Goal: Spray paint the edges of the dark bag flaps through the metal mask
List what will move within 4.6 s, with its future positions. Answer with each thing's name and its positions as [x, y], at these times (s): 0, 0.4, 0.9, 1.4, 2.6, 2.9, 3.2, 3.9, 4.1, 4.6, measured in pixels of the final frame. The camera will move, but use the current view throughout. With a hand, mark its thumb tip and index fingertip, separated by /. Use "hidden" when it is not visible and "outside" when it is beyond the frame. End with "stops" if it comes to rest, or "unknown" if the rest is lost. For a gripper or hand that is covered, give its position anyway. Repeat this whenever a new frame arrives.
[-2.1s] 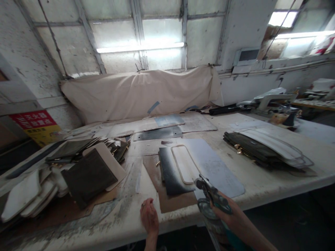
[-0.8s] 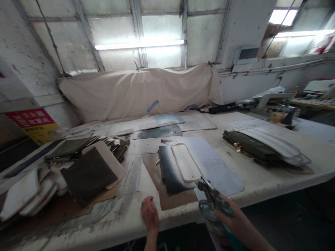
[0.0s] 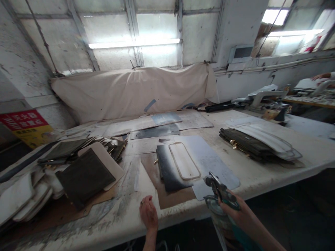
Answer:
metal spray gun with paint cup and teal grip: [219, 202] [218, 203] [204, 211] [216, 207] [204, 212] [208, 209] [208, 207] [219, 204] [224, 201] [230, 190]
right hand: [220, 202]/[218, 201] [219, 204]/[218, 203] [205, 212]/[204, 213] [215, 207]/[215, 206] [205, 212]/[202, 209] [207, 210]/[206, 208] [210, 209]/[208, 206] [219, 206]/[218, 204] [225, 202]/[223, 199] [231, 190]/[231, 192]

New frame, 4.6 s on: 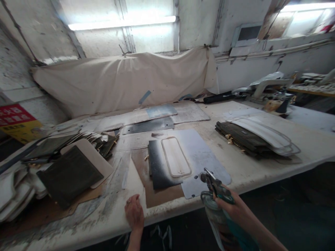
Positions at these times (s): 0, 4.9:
metal spray gun with paint cup and teal grip: [215, 197] [178, 153]
left hand: [136, 200]/[139, 196] [130, 200]/[133, 196]
right hand: [215, 198]/[216, 199] [173, 148]/[173, 149]

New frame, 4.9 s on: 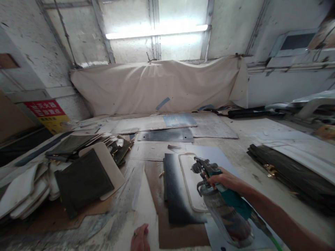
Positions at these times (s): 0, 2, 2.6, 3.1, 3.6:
metal spray gun with paint cup and teal grip: [218, 191] [219, 179] [209, 175] [225, 173] [236, 194]
left hand: [143, 232]/[147, 227] [142, 235]/[145, 228] [143, 235]/[145, 228] [142, 234]/[145, 227] [142, 239]/[145, 229]
right hand: [210, 182]/[209, 182] [210, 167]/[212, 168] [202, 164]/[204, 166] [222, 160]/[219, 160] [240, 185]/[238, 190]

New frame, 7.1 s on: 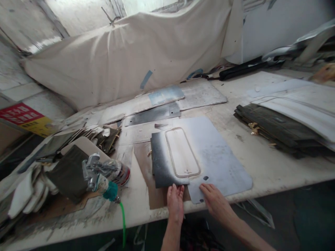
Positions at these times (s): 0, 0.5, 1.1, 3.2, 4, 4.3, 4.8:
metal spray gun with paint cup and teal grip: [105, 176] [105, 176] [105, 176] [204, 228] [211, 226] [200, 218] [189, 205]
left hand: [175, 185]/[175, 188] [172, 182]/[173, 181] [172, 186]/[172, 184] unknown
right hand: [209, 197]/[199, 188] [206, 195]/[197, 187] [205, 195]/[197, 188] outside/[191, 237] outside/[204, 231] [189, 231]/[190, 216] [175, 210]/[179, 212]

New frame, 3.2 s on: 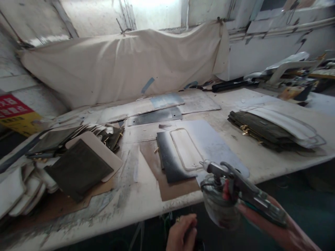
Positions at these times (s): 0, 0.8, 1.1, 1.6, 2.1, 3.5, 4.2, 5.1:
metal spray gun with paint cup and teal grip: [227, 192] [228, 197] [218, 192] [208, 182] [205, 181] [204, 185] [217, 185] [112, 168]
right hand: [238, 206]/[225, 190] [233, 206]/[227, 196] [218, 194]/[214, 187] [203, 180]/[205, 183] [199, 179]/[201, 182] [199, 183]/[206, 190] [209, 182]/[217, 190] [101, 167]/[100, 159]

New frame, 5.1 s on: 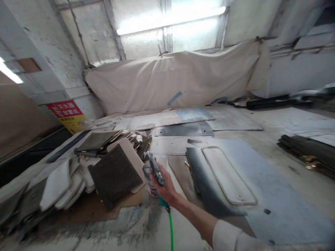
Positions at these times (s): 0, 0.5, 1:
metal spray gun with paint cup and teal grip: [155, 178] [158, 181] [163, 180]
right hand: [153, 177]/[152, 168] [159, 196]/[165, 163] [276, 223]/[264, 207]

